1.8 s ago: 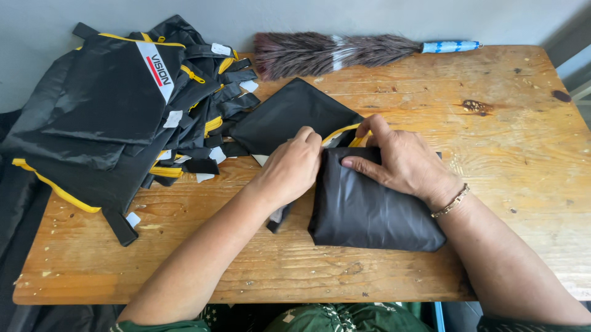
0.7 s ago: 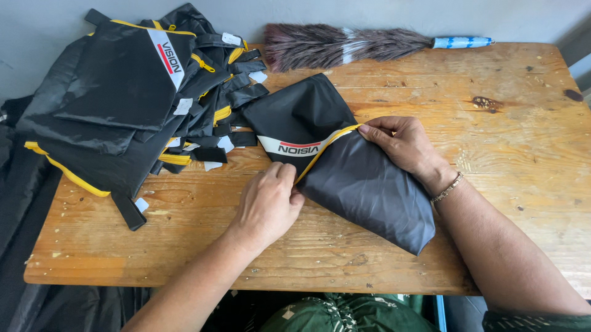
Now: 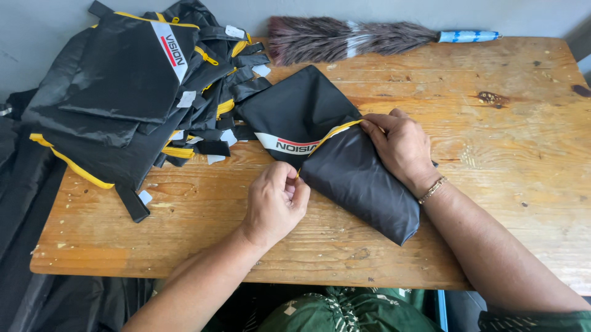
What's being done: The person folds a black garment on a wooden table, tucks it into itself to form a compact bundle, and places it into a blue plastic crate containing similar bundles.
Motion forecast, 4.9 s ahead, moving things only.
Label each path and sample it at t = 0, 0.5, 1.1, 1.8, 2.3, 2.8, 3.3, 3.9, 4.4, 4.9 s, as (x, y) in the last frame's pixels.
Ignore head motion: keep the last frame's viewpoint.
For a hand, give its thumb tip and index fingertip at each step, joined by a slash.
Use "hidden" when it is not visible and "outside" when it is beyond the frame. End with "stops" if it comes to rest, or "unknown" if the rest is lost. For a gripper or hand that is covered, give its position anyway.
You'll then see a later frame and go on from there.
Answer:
black VISION pouch with yellow zipper: (297, 116) (291, 121) (289, 120) (292, 115) (296, 133) (299, 111) (356, 56) (338, 71) (385, 150) (354, 196)
folded black garment: (362, 183) (361, 185) (360, 186) (361, 185) (367, 193) (366, 188) (350, 150) hidden hidden (370, 176)
left hand: (297, 185)/(295, 185) (298, 185)/(294, 190) (309, 180)/(298, 174) (303, 174)/(300, 180) (332, 211)/(301, 212) (355, 180)/(333, 153) (343, 155)/(333, 105) (339, 140)/(334, 135) (368, 212)/(380, 87) (374, 218)/(341, 170)
right hand: (364, 128)/(364, 125) (361, 135)/(360, 128) (361, 135)/(360, 129) (363, 134)/(362, 129) (370, 133)/(370, 128) (383, 126)/(382, 114) (372, 145)/(382, 105) (373, 144)/(373, 125) (431, 167)/(431, 134) (365, 217)/(390, 143)

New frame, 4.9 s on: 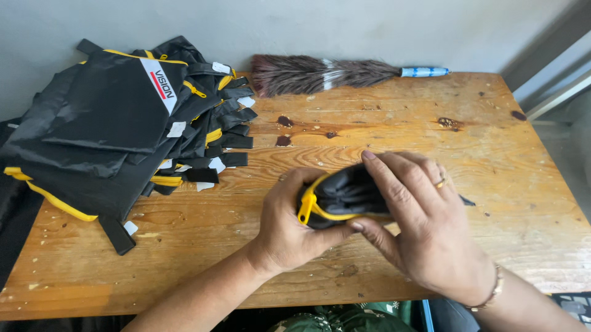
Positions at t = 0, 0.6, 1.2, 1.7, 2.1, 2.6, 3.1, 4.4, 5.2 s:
black VISION pouch with yellow zipper: (340, 210) (328, 204) (337, 193) (334, 191) (344, 175) (361, 186) (368, 187) (368, 177) (376, 173)
folded black garment: (353, 192) (324, 177) (339, 161) (342, 154) (346, 138) (350, 162) (376, 158) (365, 141) (385, 136)
left hand: (358, 231)/(327, 189) (318, 214)/(312, 161) (309, 193)/(306, 199) (303, 189)/(304, 199) (313, 192)/(308, 189) (354, 187)/(351, 155) (349, 180)/(348, 148) (374, 164)/(367, 138) (370, 159)/(374, 137)
right hand: (351, 228)/(368, 162) (329, 199)/(329, 170) (347, 193)/(336, 171) (339, 185)/(333, 169) (325, 187)/(344, 183) (367, 208)/(357, 172) (403, 190)/(414, 150) (350, 182)/(378, 143) (377, 165)/(376, 153)

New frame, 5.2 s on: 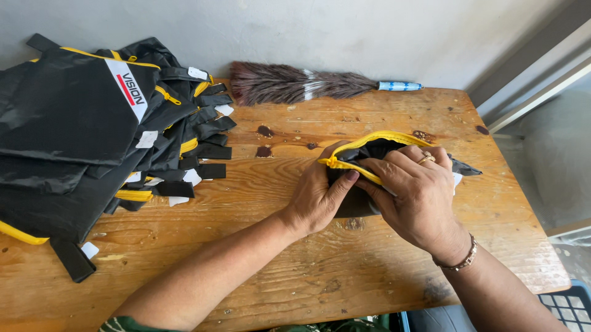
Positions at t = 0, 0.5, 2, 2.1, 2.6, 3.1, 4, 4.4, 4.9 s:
black VISION pouch with yellow zipper: (360, 189) (362, 193) (377, 191) (379, 192) (383, 200) (377, 210) (364, 214) (367, 208) (357, 209)
folded black garment: (369, 152) (372, 155) (396, 157) (413, 160) (428, 173) (401, 177) (363, 183) (375, 179) (359, 184)
left hand: (355, 176)/(357, 152) (360, 180)/(361, 154) (361, 209)/(364, 173) (369, 206)/(370, 176) (356, 210)/(342, 216) (354, 211)/(341, 214) (352, 227)/(332, 208) (362, 225)/(356, 209) (352, 219)/(346, 198)
right hand: (362, 182)/(360, 169) (360, 187)/(359, 171) (370, 185)/(381, 189) (370, 184)/(377, 187) (364, 190)/(371, 197) (375, 180)/(386, 191) (364, 226)/(357, 194) (363, 223)/(349, 215) (355, 224)/(362, 186)

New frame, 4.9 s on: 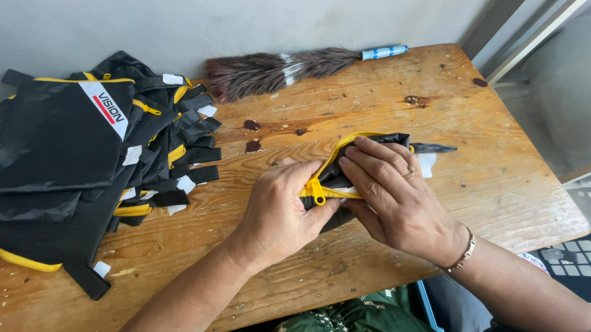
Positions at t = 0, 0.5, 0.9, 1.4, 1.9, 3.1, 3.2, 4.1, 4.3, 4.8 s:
black VISION pouch with yellow zipper: (344, 192) (348, 189) (347, 188) (354, 183) (355, 184) (364, 192) (361, 192) (351, 216) (294, 242) (297, 219)
folded black garment: (342, 166) (352, 150) (372, 139) (378, 146) hidden (384, 160) (380, 158) hidden hidden hidden
left hand: (341, 202)/(331, 182) (357, 203)/(346, 169) (342, 197)/(346, 172) (332, 214)/(353, 184) (346, 210)/(344, 175) (356, 216)/(343, 198) (350, 215)/(341, 188) (346, 219)/(326, 215) (340, 200)/(341, 135) (342, 146)/(315, 157)
right hand: (344, 207)/(344, 168) (356, 199)/(350, 195) (353, 205)/(357, 196) (327, 216)/(361, 215) (352, 186)/(371, 202) (349, 206)/(357, 209) (352, 206)/(358, 209) (370, 201)/(374, 204) (363, 173)/(373, 189) (346, 173)/(350, 166)

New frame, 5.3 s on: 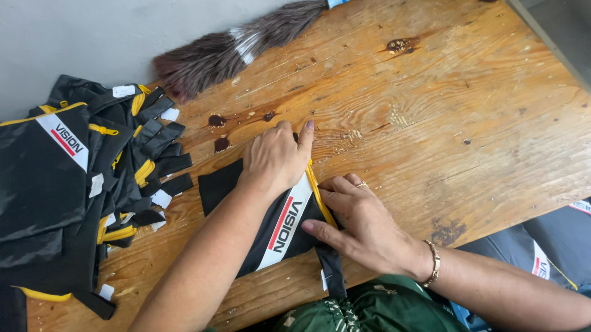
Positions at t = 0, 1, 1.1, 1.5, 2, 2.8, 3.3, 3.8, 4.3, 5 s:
black VISION pouch with yellow zipper: (275, 214) (272, 215) (273, 215) (273, 216) (277, 216) (269, 212) (267, 216) (277, 197) (252, 183) (249, 171)
left hand: (314, 124)/(291, 148) (305, 120)/(292, 147) (306, 121)/(292, 147) (305, 120)/(293, 144) (297, 132)/(286, 131) (314, 198)/(305, 162) (307, 203)/(308, 168) (311, 196)/(290, 179) (302, 196)/(297, 177) (305, 165)/(317, 133)
right hand: (303, 231)/(311, 211) (309, 214)/(314, 179) (309, 215)/(309, 184) (293, 211)/(293, 190) (299, 199)/(300, 202) (319, 183)/(309, 163) (324, 187)/(320, 185) (322, 170)/(326, 171) (315, 183)/(315, 183) (322, 175)/(325, 174)

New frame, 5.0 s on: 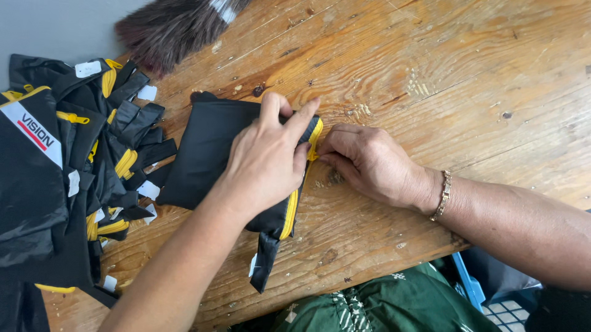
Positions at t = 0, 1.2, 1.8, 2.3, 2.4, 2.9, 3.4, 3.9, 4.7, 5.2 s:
black VISION pouch with yellow zipper: (236, 161) (260, 202) (245, 215) (251, 240) (249, 244) (249, 256) (249, 259) (248, 260) (295, 240) (284, 243)
folded black garment: hidden hidden hidden hidden hidden hidden (327, 245) (322, 255) (352, 222) (309, 219)
left hand: (303, 151)/(316, 111) (297, 201)/(273, 119) (295, 206)/(284, 165) (306, 217)/(296, 188) (302, 212)/(292, 187) (302, 229)/(290, 209) (296, 221)/(294, 216) (283, 216)/(285, 217) (287, 329)/(303, 291) (236, 297)/(247, 272)
right hand: (323, 161)/(327, 160) (315, 202)/(321, 202) (311, 209)/(308, 206) (318, 220)/(324, 222) (311, 220)/(313, 221) (312, 213)/(298, 201) (325, 227)/(302, 210) (330, 233)/(302, 220) (341, 295)/(350, 244) (315, 282)/(313, 239)

